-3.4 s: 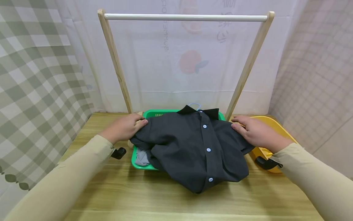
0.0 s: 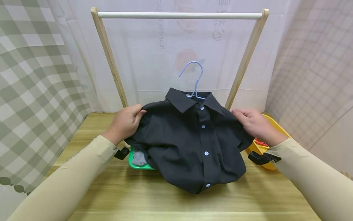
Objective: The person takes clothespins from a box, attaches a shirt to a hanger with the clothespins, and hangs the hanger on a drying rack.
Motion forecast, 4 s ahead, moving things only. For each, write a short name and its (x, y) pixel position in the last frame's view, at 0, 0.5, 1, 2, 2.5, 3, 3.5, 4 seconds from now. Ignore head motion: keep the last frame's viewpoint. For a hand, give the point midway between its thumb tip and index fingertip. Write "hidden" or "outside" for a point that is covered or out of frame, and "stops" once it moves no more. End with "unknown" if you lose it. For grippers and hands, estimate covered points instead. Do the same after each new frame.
light blue wire hanger: (195, 93) (194, 95) (190, 87) (190, 86) (198, 90) (194, 90) (195, 89) (198, 88)
right hand: (235, 113) (236, 114) (242, 108) (239, 108) (237, 116) (236, 112) (238, 106) (241, 104)

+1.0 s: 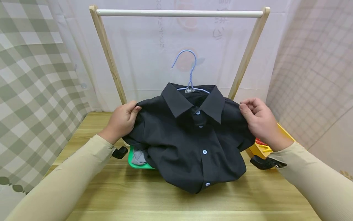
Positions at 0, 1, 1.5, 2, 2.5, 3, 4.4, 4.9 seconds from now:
light blue wire hanger: (190, 86) (190, 85) (198, 89) (194, 89) (195, 88) (198, 87) (196, 89) (193, 89)
left hand: (142, 111) (144, 114) (143, 110) (150, 111) (144, 115) (145, 112) (148, 108) (147, 109)
right hand: (242, 107) (239, 107) (237, 116) (236, 111) (238, 105) (242, 103) (246, 103) (262, 106)

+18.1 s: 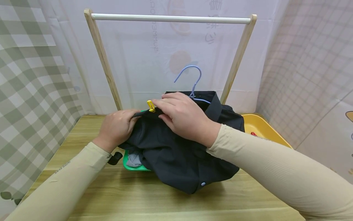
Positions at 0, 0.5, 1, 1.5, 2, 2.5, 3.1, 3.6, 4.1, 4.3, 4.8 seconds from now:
right hand: (160, 109) (171, 112) (187, 112) (210, 110) (234, 109) (254, 109) (267, 125) (272, 140) unknown

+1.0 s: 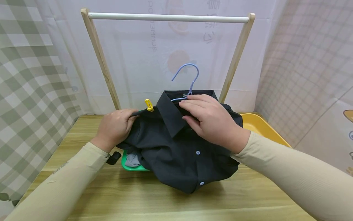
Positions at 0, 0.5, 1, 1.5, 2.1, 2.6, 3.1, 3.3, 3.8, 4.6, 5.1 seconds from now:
right hand: (185, 111) (209, 109) (232, 108) (253, 108) (265, 124) (271, 140) unknown

